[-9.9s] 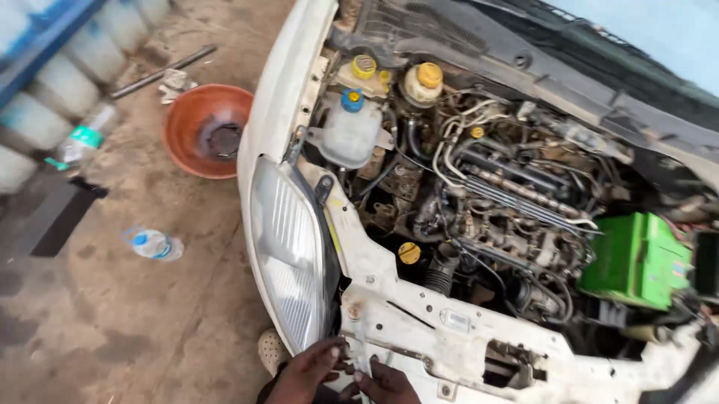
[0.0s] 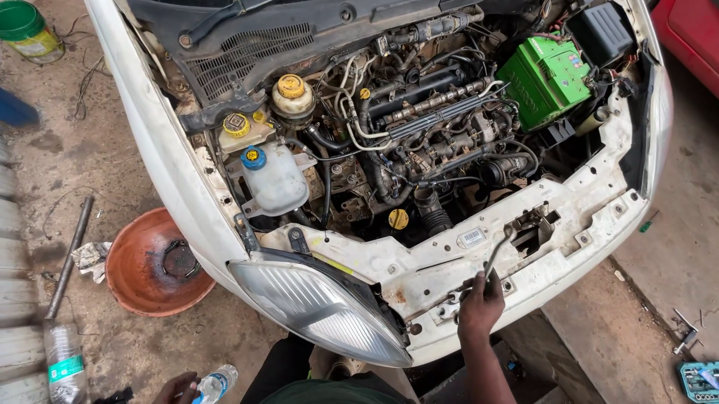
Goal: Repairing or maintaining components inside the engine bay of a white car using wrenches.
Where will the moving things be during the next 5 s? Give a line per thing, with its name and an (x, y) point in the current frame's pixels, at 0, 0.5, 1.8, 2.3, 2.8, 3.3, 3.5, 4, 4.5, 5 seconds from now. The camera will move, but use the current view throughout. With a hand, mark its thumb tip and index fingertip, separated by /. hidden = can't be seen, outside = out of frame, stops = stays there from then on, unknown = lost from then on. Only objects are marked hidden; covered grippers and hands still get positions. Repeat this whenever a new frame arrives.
silver offset ring wrench: (493, 258) (373, 224) (352, 227) (373, 211) (371, 209) (369, 214) (372, 216) (381, 215) (378, 214) (384, 207)
left hand: (196, 379)/(193, 372) (193, 229)/(193, 218) (205, 147)/(211, 121) (205, 138)/(210, 105) (204, 142)/(209, 111) (311, 164)/(318, 152) (320, 150)/(322, 147) (317, 158)/(318, 163) (319, 157)/(319, 161) (280, 234)/(295, 214)
right hand: (484, 275)/(489, 269) (380, 234)/(381, 235) (365, 239)/(371, 235) (378, 222)/(381, 224) (377, 221)/(379, 225) (376, 226)/(379, 226) (379, 226)/(381, 227) (386, 226)/(390, 227) (385, 227)/(388, 226) (388, 219)/(390, 220)

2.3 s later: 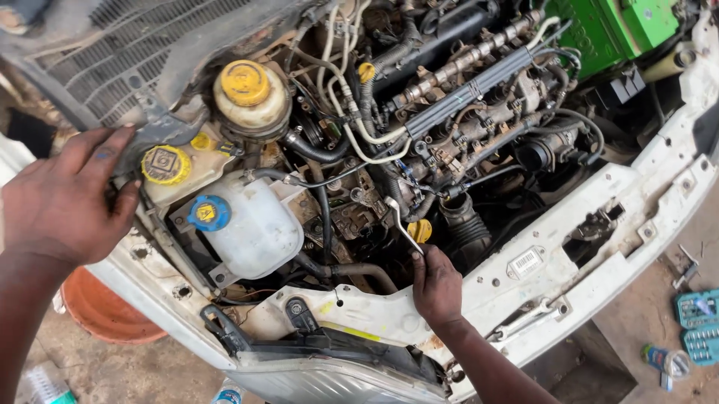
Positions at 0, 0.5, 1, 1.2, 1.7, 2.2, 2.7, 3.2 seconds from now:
silver offset ring wrench: (407, 233) (402, 229) (400, 236) (404, 238) (418, 238) (412, 236) (420, 225) (554, 308)
left hand: (133, 185)/(122, 124) (134, 184)/(125, 126) (318, 196)/(323, 172) (318, 150)/(318, 141) (309, 149)/(310, 151) (315, 155)/(314, 155) (289, 298)/(303, 262) (294, 291)/(290, 266)
right hand: (416, 252)/(418, 251) (415, 250)/(416, 251) (414, 255)/(415, 252) (416, 254)/(418, 250) (428, 255)/(431, 253) (425, 254)/(427, 250) (429, 243)/(428, 241) (536, 327)/(523, 339)

